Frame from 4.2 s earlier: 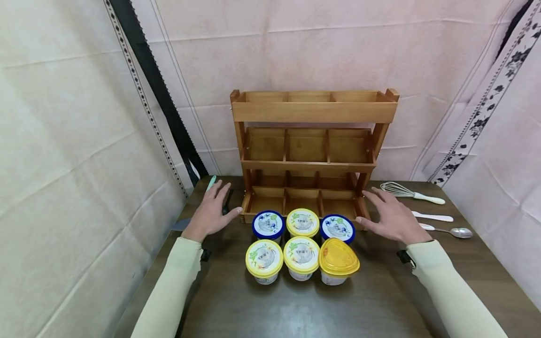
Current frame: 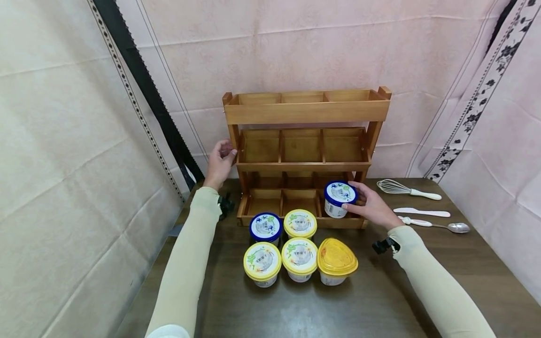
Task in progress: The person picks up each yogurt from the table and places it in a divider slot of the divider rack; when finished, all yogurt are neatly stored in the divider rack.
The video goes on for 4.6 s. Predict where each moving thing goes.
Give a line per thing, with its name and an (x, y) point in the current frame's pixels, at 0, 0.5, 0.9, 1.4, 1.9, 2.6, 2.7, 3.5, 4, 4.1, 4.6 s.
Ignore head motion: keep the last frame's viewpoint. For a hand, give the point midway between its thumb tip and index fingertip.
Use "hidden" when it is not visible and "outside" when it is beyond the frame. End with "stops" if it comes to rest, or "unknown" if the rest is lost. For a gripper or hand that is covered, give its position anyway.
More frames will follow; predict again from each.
yogurt cup with triangular yellow lid: (336, 260) (336, 260) (336, 260) (336, 260) (336, 260) (336, 260) (336, 260) (336, 260) (336, 261) (336, 261) (337, 243)
right hand: (344, 193) (341, 199) (338, 202) (339, 199) (329, 197) (311, 208) (310, 209) (331, 239) (334, 251) (333, 250) (335, 233)

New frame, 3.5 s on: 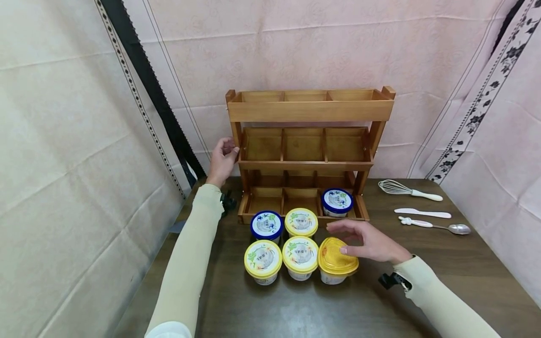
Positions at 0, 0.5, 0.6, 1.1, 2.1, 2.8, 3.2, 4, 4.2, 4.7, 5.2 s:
yogurt cup with triangular yellow lid: (337, 260) (337, 260) (337, 260) (337, 243) (323, 198) (307, 188) (300, 190) stops
right hand: (332, 238) (335, 250) (334, 249) (337, 233) (323, 190) (307, 182) (300, 184) stops

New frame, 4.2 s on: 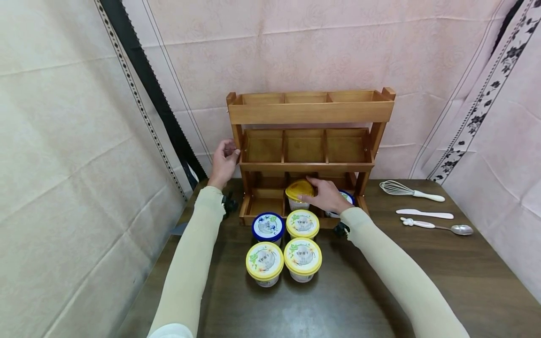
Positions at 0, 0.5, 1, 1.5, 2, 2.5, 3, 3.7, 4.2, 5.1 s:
round yellow-lidded yogurt cup: (303, 224) (303, 224) (303, 224) (303, 224) (303, 224) (303, 224) (302, 225) (301, 226) (303, 220) (295, 203)
right hand: (301, 187) (303, 185) (303, 189) (306, 202) (305, 213) (306, 218) (306, 221) (305, 223) (307, 217) (299, 199)

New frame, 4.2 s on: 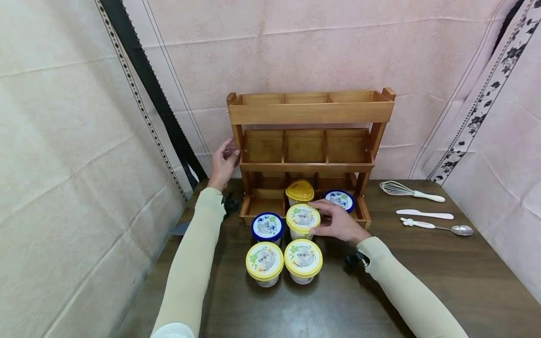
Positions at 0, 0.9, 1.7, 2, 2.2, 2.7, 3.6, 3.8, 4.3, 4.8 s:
round yellow-lidded yogurt cup: (303, 221) (295, 203) (274, 193) (268, 192) (266, 193) (264, 197) stops
right hand: (306, 218) (299, 199) (278, 190) (272, 190) (270, 191) (267, 194) (268, 192) (269, 190) (274, 191) (287, 198)

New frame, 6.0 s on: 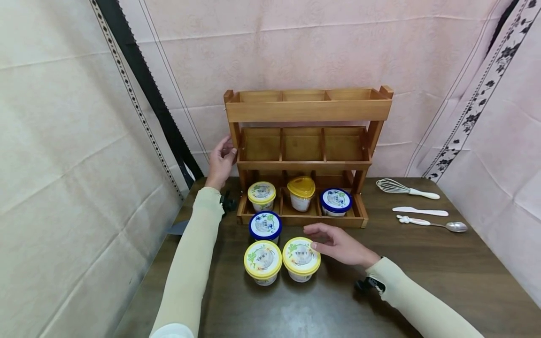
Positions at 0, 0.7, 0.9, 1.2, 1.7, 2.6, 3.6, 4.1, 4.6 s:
round yellow-lidded yogurt cup: (301, 258) (301, 259) (301, 259) (303, 258) (307, 247) (329, 193) (352, 139) (349, 142) (349, 144)
right hand: (306, 236) (305, 251) (305, 253) (307, 252) (311, 241) (334, 190) (358, 136) (354, 141) (353, 144)

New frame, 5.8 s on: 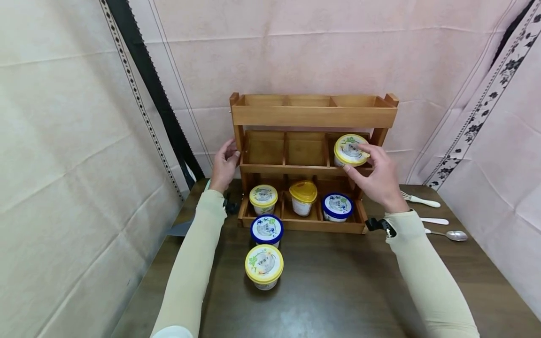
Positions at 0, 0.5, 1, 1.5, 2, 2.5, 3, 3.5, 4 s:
right hand: (348, 157) (318, 183) (293, 212) (287, 226) (281, 237) (275, 254) (269, 266) (267, 263) (269, 261)

